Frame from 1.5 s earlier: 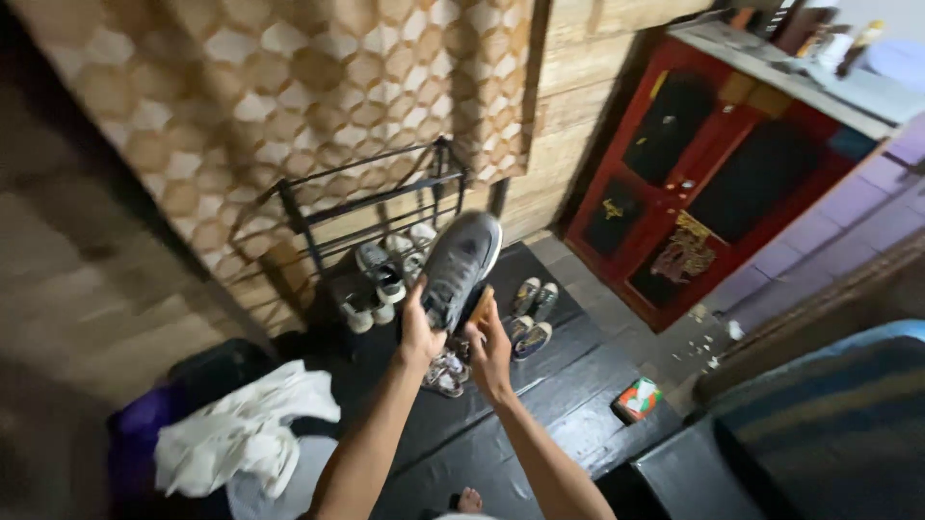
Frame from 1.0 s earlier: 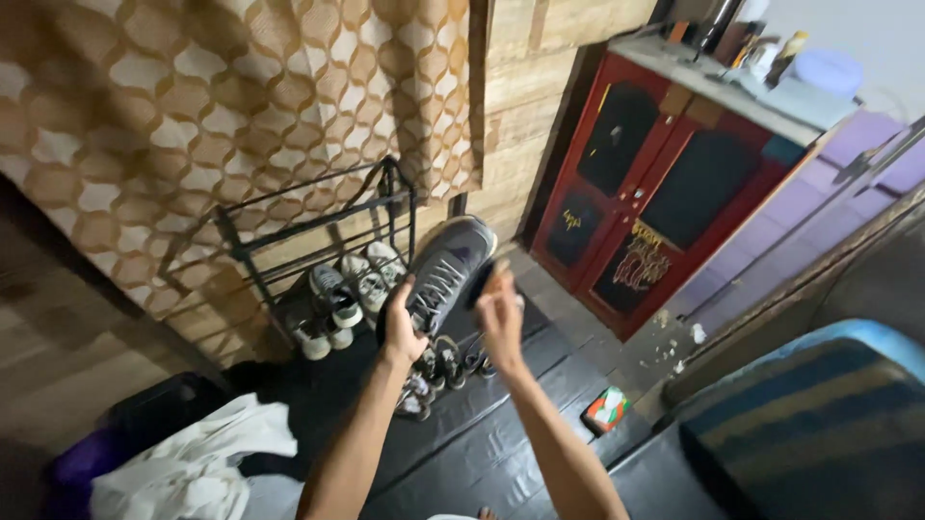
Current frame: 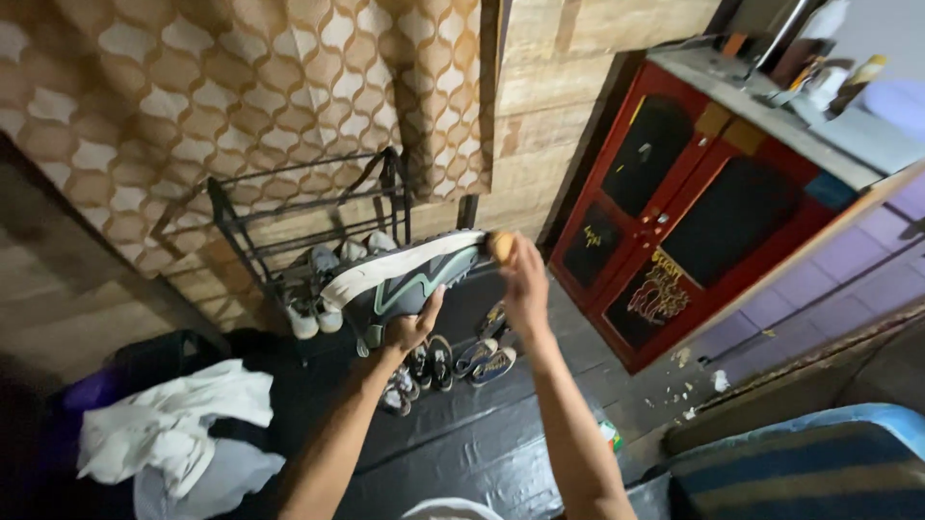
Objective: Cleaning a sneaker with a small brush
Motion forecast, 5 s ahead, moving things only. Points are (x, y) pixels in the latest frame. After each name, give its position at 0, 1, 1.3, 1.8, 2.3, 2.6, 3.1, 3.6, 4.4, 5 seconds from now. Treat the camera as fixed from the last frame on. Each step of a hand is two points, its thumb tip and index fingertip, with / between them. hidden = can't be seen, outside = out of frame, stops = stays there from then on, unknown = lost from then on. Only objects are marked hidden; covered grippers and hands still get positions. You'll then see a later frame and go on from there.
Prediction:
small wooden shoe brush: (500, 247) (462, 260) (492, 250) (498, 258) (470, 260) (467, 258) (484, 246) (441, 272) (468, 253) (441, 267)
left hand: (442, 292)/(441, 285) (437, 293)/(432, 276) (445, 290)/(442, 274) (428, 276)/(428, 277) (409, 276)/(417, 278) (420, 274)/(425, 279) (435, 287)/(433, 318) (409, 286)/(415, 291) (414, 289)/(412, 306) (404, 285)/(414, 268)
right hand: (507, 267)/(515, 232) (484, 281)/(475, 243) (500, 265)/(496, 236) (497, 275)/(500, 251) (477, 280)/(480, 253) (481, 274)/(483, 253) (492, 272)/(489, 241) (478, 287)/(461, 253) (502, 275)/(477, 238) (473, 287)/(447, 249)

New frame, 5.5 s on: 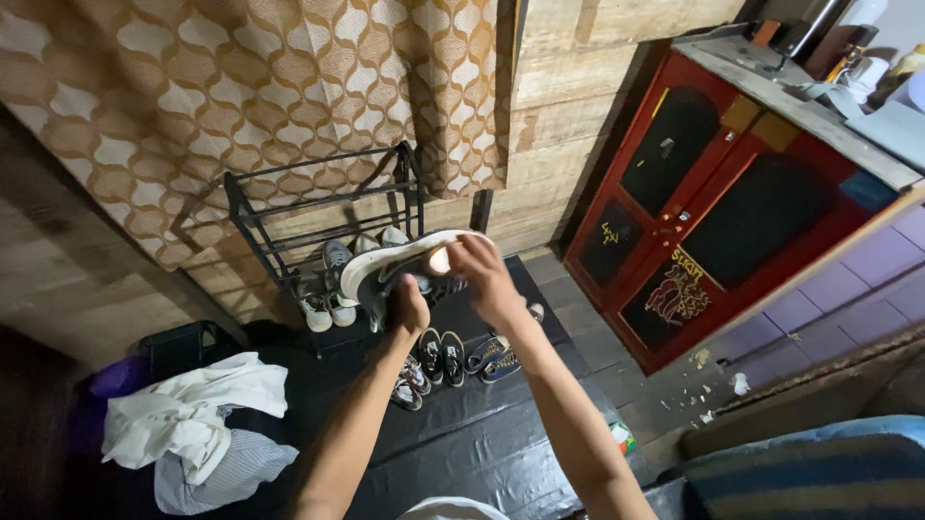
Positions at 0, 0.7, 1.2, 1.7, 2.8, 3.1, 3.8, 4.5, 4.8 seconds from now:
grey sneaker with white sole: (410, 266) (416, 266) (417, 271) (430, 283) (498, 312) (512, 303) (524, 300) (534, 307) (532, 306)
small wooden shoe brush: (439, 261) (463, 270) (446, 272) (451, 246) (540, 312) hidden hidden (595, 289) (594, 289)
left hand: (410, 275)/(415, 265) (419, 275)/(426, 282) (408, 277)/(412, 264) (405, 259)/(425, 257) (439, 299)/(469, 292) (447, 286)/(485, 288) (483, 304)/(479, 295) (523, 307)/(502, 290) (521, 301)/(495, 290)
right hand: (477, 282)/(453, 242) (487, 275)/(470, 250) (473, 292)/(460, 253) (481, 265)/(477, 235) (539, 316)/(506, 305) (532, 314)/(519, 289) (554, 300)/(518, 292) (581, 300)/(555, 284) (577, 299)/(557, 285)

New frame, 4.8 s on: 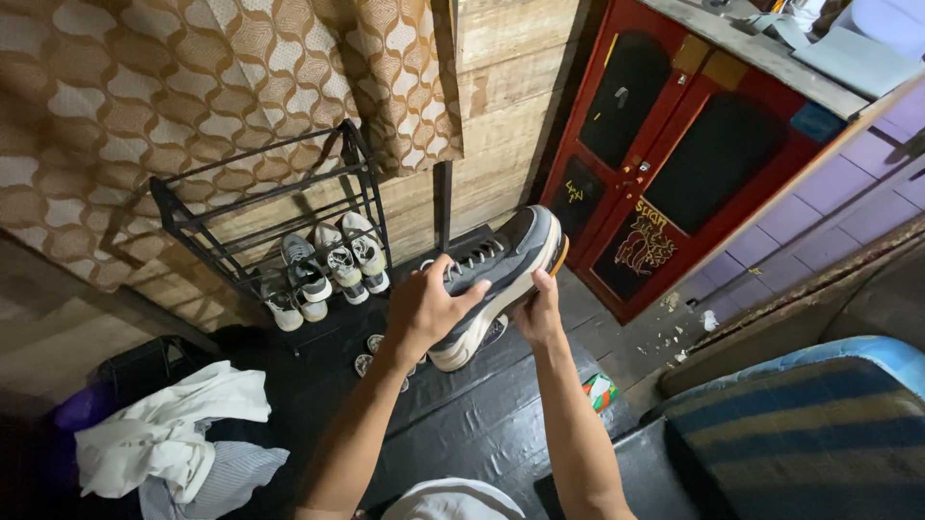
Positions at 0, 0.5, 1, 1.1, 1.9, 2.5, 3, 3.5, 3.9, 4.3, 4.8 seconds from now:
grey sneaker with white sole: (496, 283) (484, 281) (473, 272) (472, 274) (463, 262) (450, 274) (430, 265) (427, 279) (428, 290) (452, 276) (488, 266)
small wooden shoe brush: (556, 257) (547, 257) (532, 263) (530, 267) (525, 258) (513, 252) (492, 211) (470, 215) (464, 248) (488, 304) (502, 288)
left hand: (482, 281)/(455, 273) (448, 283)/(437, 267) (446, 320)/(426, 291) (448, 316)/(427, 289) (440, 266)/(410, 247) (424, 320)/(402, 290) (418, 302)/(405, 296) (407, 279)/(398, 297) (377, 260)/(393, 278) (408, 299)/(396, 313) (492, 354)/(475, 352)
right hand: (541, 270)/(520, 257) (532, 265)/(505, 252) (530, 258)/(508, 251) (527, 259)/(504, 251) (505, 265)/(482, 252) (503, 254)/(482, 249) (486, 224)/(511, 190) (474, 233)/(482, 194) (473, 278)/(468, 240) (515, 285)/(477, 287) (515, 278)/(486, 271)

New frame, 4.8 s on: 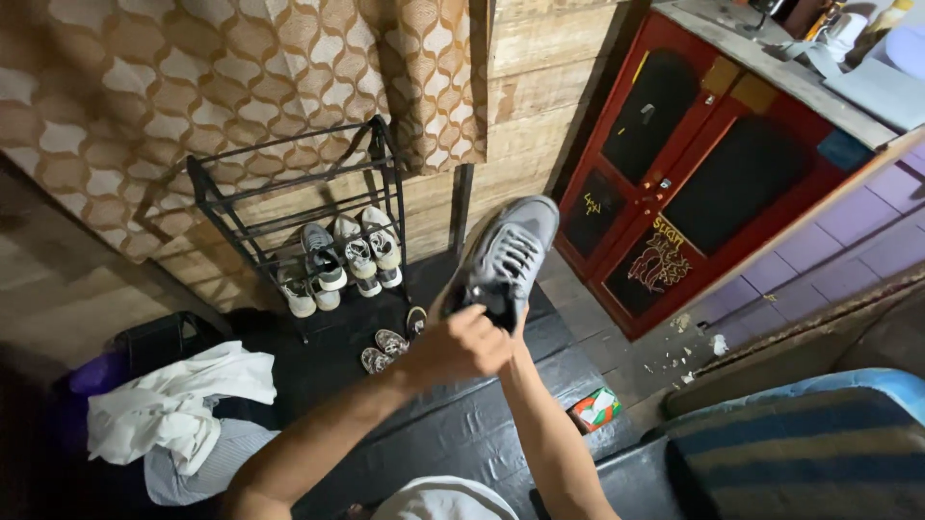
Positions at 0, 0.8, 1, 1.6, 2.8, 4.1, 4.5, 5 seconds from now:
grey sneaker with white sole: (507, 263) (520, 255) (510, 255) (502, 265) (460, 268) (359, 255) (350, 300) (305, 288)
small wooden shoe brush: (519, 286) (545, 261) (554, 253) (546, 270) (483, 256) (406, 369) (389, 330) (374, 327)
left hand: (507, 348)/(491, 343) (523, 370)/(513, 355) (503, 354)/(488, 328) (484, 293)/(467, 286) (446, 302)/(442, 303) (334, 266)/(342, 260) (314, 295)/(334, 290) (349, 322)/(350, 312)
right hand: (530, 280)/(502, 270) (549, 256)/(527, 247) (546, 260)/(516, 246) (538, 263)/(550, 243) (491, 279)/(494, 240) (401, 382)/(417, 343) (372, 342)/(407, 306) (372, 347)/(386, 310)

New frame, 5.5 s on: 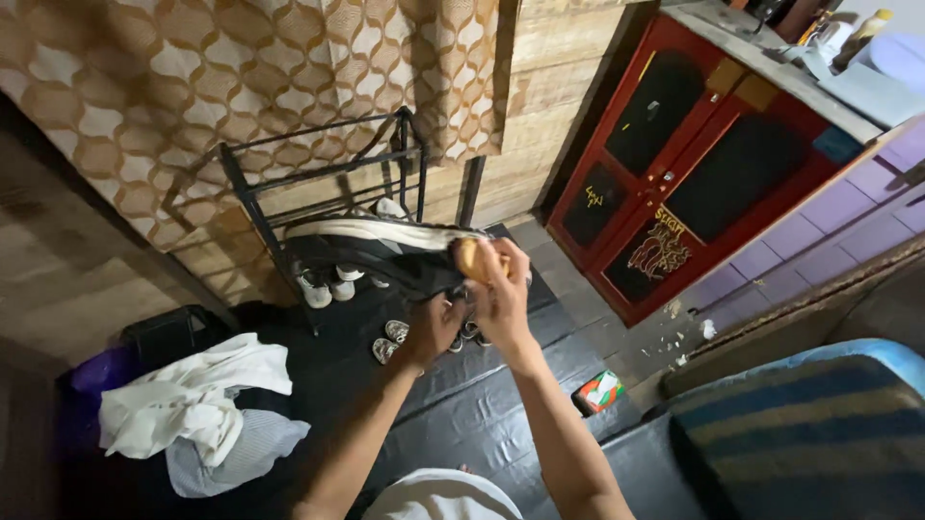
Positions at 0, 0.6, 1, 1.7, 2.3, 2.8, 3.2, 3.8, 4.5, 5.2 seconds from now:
grey sneaker with white sole: (384, 254) (415, 248) (426, 241) (448, 227) (429, 248) (403, 238) (405, 235) (396, 246) (393, 239) (404, 240)
small wooden shoe brush: (470, 259) (499, 238) (515, 242) (479, 283) (469, 265) (445, 270) (440, 264) (455, 261) (455, 266) (446, 260)
left hand: (460, 295)/(460, 280) (489, 277)/(486, 285) (479, 252)/(479, 269) (427, 231)/(439, 235) (401, 243)/(415, 235) (362, 226)/(379, 215) (359, 227)/(383, 215) (354, 239)/(380, 221) (346, 231)/(371, 218) (403, 266)/(406, 254)
right hand: (473, 283)/(482, 243) (503, 258)/(506, 228) (513, 262)/(524, 227) (486, 306)/(487, 265) (461, 280)/(480, 247) (438, 285)/(456, 251) (430, 276)/(456, 251) (444, 273)/(467, 248) (442, 277)/(468, 250) (436, 273)/(463, 244)

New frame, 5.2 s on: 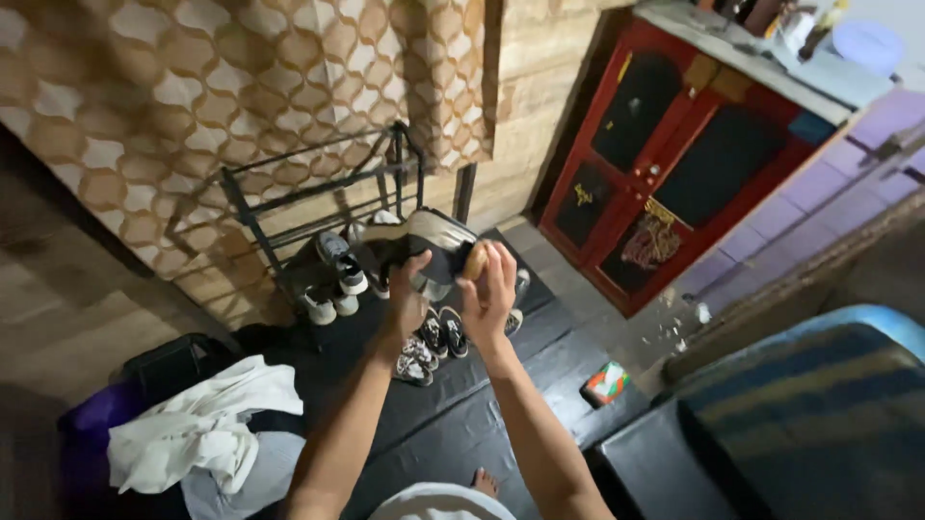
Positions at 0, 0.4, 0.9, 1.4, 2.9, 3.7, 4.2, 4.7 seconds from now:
grey sneaker with white sole: (423, 248) (408, 253) (431, 197) (484, 271) (492, 265) (474, 242) (489, 240) (513, 245)
small wooden shoe brush: (473, 263) (479, 258) (529, 276) (528, 297) (501, 262) (528, 218) (525, 253) (579, 215)
left hand: (425, 273)/(426, 262) (446, 267)/(446, 274) (468, 240)/(459, 249) (466, 259)/(488, 235) (450, 232)/(455, 242) (426, 211)/(433, 225) (447, 209)/(454, 227) (462, 212)/(466, 233)
right hand: (464, 276)/(489, 246) (476, 274)/(496, 243) (543, 264)/(528, 260) (502, 313)/(524, 253) (506, 280)/(500, 254) (527, 223)/(534, 201) (531, 261)/(526, 239) (582, 223)/(585, 200)

